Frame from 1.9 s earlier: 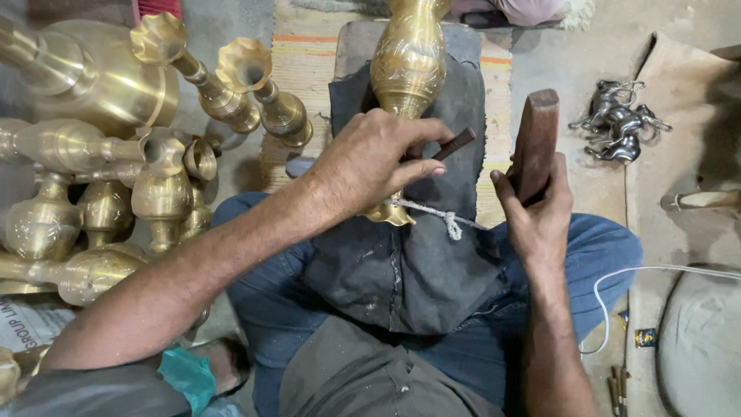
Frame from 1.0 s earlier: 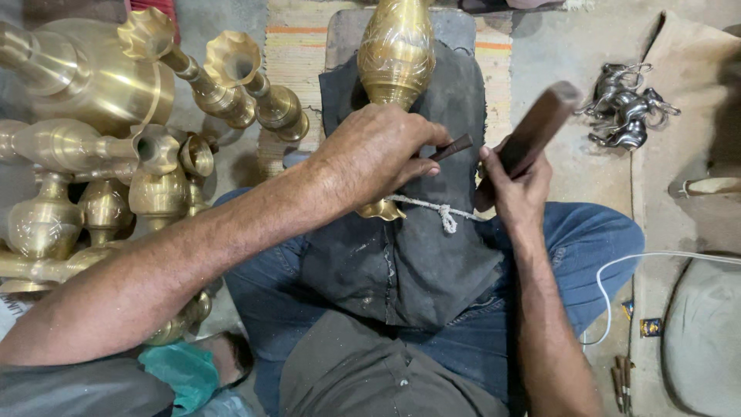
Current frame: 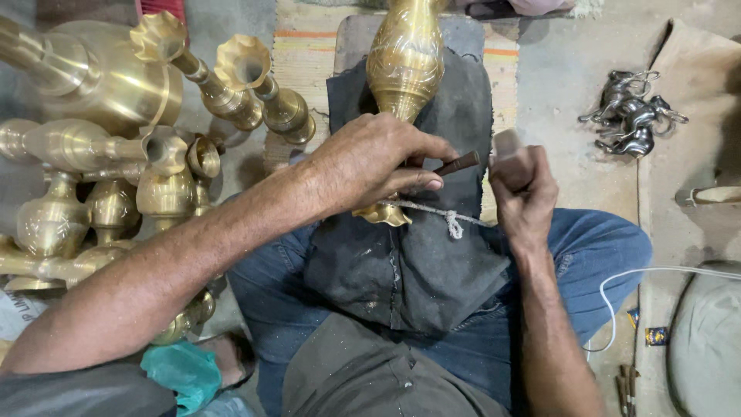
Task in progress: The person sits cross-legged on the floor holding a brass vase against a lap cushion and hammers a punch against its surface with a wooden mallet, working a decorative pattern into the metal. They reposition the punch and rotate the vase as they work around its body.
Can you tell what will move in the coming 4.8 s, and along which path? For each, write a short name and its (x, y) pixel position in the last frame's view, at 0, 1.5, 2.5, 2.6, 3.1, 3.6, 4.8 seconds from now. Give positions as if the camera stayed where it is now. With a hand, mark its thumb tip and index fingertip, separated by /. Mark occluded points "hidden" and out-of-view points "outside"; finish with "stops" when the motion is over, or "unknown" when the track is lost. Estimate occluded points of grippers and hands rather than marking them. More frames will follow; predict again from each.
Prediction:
wooden mallet: (513, 168) (552, 178) (412, 229) (439, 198) (431, 20) (397, 11) (422, 38)
dark metal punch: (449, 167) (382, 113) (343, 131) (340, 133) (351, 133) (350, 133) (368, 146)
left hand: (439, 192)/(452, 160) (377, 143)/(387, 108) (361, 148)/(345, 117) (362, 148)/(347, 123) (368, 147)/(354, 123) (366, 148)/(354, 132) (386, 163)/(364, 136)
right hand: (488, 156)/(511, 153) (491, 177)/(510, 181) (418, 245)/(419, 212) (430, 226)/(449, 195) (433, 38)/outside (424, 29)/(420, 14) (446, 74)/(447, 39)

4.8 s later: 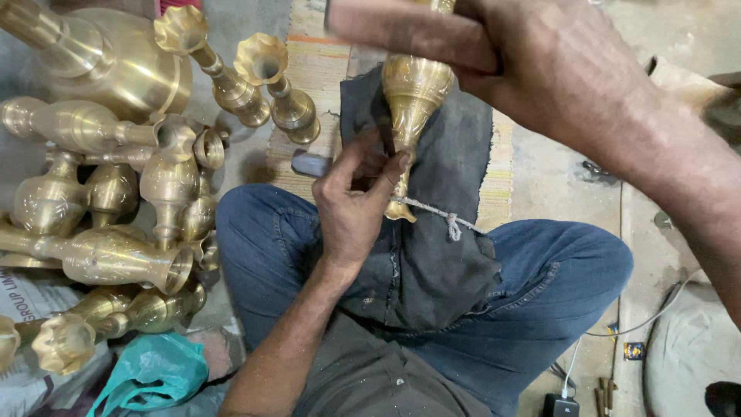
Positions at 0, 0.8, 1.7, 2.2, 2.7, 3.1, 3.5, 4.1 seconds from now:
wooden mallet: (452, 41) (479, 98) (513, 103) (536, 129) (519, 127) (523, 137) (523, 155) (522, 164)
dark metal punch: (387, 141) (398, 151) (413, 153) (421, 166) (416, 156) (426, 165) (430, 174) (434, 174)
left hand: (403, 159)/(384, 132) (409, 168)/(393, 146) (419, 172)/(409, 155) (422, 175)/(414, 150) (419, 177)/(411, 150) (425, 181)/(421, 158) (430, 183)/(429, 158) (434, 184)/(434, 157)
right hand: (471, 75)/(475, 43) (496, 112)/(510, 80) (517, 113)/(536, 94) (519, 132)/(546, 112) (515, 147)/(541, 119) (523, 149)/(545, 123) (524, 158)/(550, 142) (526, 171)/(547, 153)

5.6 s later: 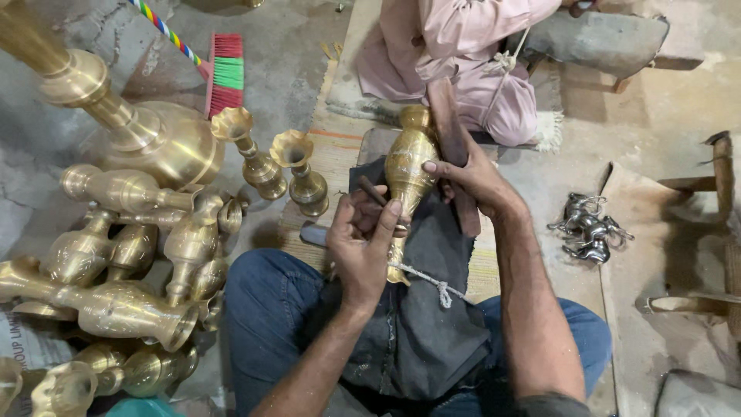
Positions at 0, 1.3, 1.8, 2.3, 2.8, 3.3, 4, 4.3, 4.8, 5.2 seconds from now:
wooden mallet: (453, 153) (503, 212) (519, 221) (526, 215) (512, 216) (501, 230) (499, 211) (487, 223) (488, 218) (504, 193)
dark metal punch: (380, 199) (415, 224) (421, 233) (421, 235) (419, 233) (415, 238) (417, 229) (414, 234) stops
left hand: (396, 206)/(385, 192) (421, 244)/(413, 220) (423, 248)/(417, 226) (424, 249)/(418, 228) (422, 248)/(415, 226) (421, 249)/(416, 226) (418, 247)/(412, 222) (419, 246)/(413, 221) (418, 245)/(410, 218) (414, 245)/(407, 219)
right hand: (430, 165)/(445, 122) (498, 220)/(505, 198) (516, 219)/(531, 211) (501, 223)/(529, 213) (510, 233)/(522, 219) (502, 230)/(516, 219) (497, 226)/(513, 210) (496, 225)/(514, 210) (489, 222)/(513, 212) (486, 217)/(506, 200)

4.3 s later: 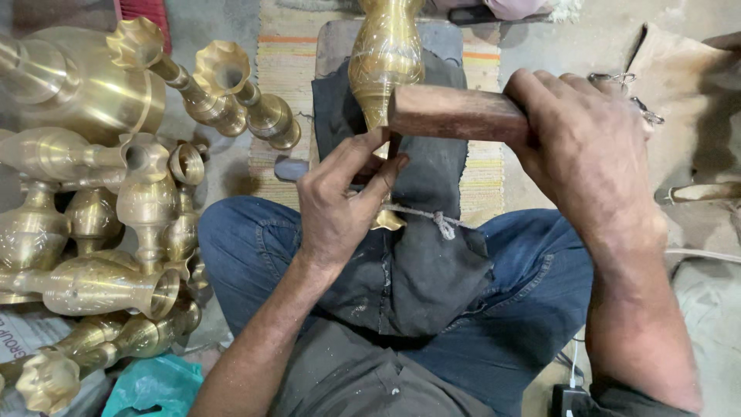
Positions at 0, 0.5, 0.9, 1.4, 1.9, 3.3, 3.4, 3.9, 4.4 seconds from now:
wooden mallet: (492, 118) (493, 111) (517, 66) (499, 116) (528, 103) (486, 111) (516, 69) (477, 113) (512, 80)
dark metal punch: (393, 148) (391, 144) (388, 144) (388, 144) (411, 143) (403, 135) stops
left hand: (401, 164)/(389, 131) (399, 162)/(385, 127) (395, 163)/(379, 130) (395, 160)/(381, 128) (412, 167)/(405, 134) (403, 163)/(395, 131) stops
right hand: (504, 120)/(531, 93) (494, 116)/(530, 96) (490, 110)/(521, 78) (512, 118)/(527, 97) (522, 122)/(545, 105) (480, 126)/(507, 95) (482, 131)/(508, 100) (484, 130)/(511, 107) (484, 138)/(508, 105)

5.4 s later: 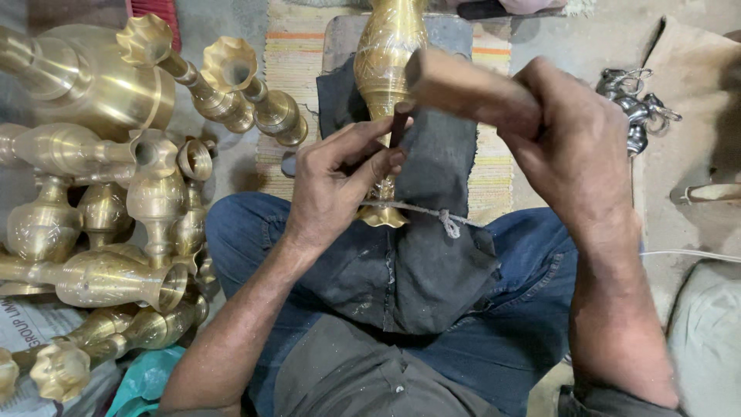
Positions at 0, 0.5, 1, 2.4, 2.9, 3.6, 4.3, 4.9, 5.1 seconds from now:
wooden mallet: (498, 101) (498, 93) (507, 64) (493, 105) (533, 82) (494, 115) (501, 115) (544, 135) (526, 136)
dark metal punch: (396, 131) (402, 124) (404, 127) (405, 133) (404, 134) (403, 137) (396, 132) (428, 145) (406, 138)
left hand: (396, 158)/(397, 121) (407, 154)/(396, 124) (407, 153)/(398, 124) (391, 156)/(404, 124) (398, 161)/(408, 120) (390, 159)/(402, 125) (393, 157)/(402, 121) (416, 174)/(426, 138) (396, 160)/(407, 121)
right hand: (500, 115)/(533, 94) (492, 114)/(512, 74) (494, 123)/(515, 94) (499, 123)/(519, 98) (507, 134)/(528, 108) (509, 123)/(534, 106) (511, 118)/(537, 107) (515, 152)/(537, 144) (513, 147)/(540, 135)

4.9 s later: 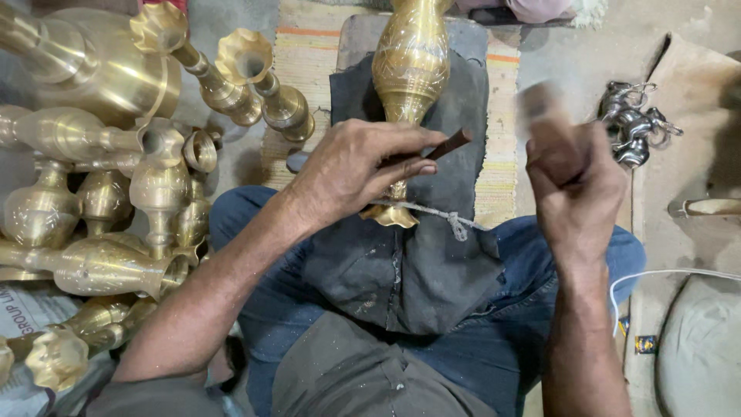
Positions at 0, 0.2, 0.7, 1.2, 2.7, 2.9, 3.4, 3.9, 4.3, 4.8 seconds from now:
wooden mallet: (556, 145) (539, 144) (504, 118) (423, 210) (473, 195) (530, 128) (524, 134) (529, 137) (516, 145) (561, 134)
dark metal punch: (443, 148) (423, 141) (403, 138) (304, 120) (443, 122) (451, 119) (457, 122) (461, 131) (462, 136) (453, 135)
left hand: (431, 177)/(442, 142) (412, 162)/(424, 124) (395, 159)/(406, 123) (324, 134)/(318, 107) (441, 151)/(443, 106) (444, 150)/(447, 111) (447, 151)/(457, 116) (451, 157)/(462, 123) (452, 162)/(463, 130) (440, 163)/(455, 120)
right hand: (526, 160)/(548, 153) (525, 155)/(553, 144) (522, 122)/(547, 105) (422, 220)/(437, 184) (443, 212)/(468, 187) (500, 163)/(536, 136) (516, 143)/(539, 131) (512, 146)/(534, 145) (507, 155)/(525, 149) (517, 148)/(535, 151)

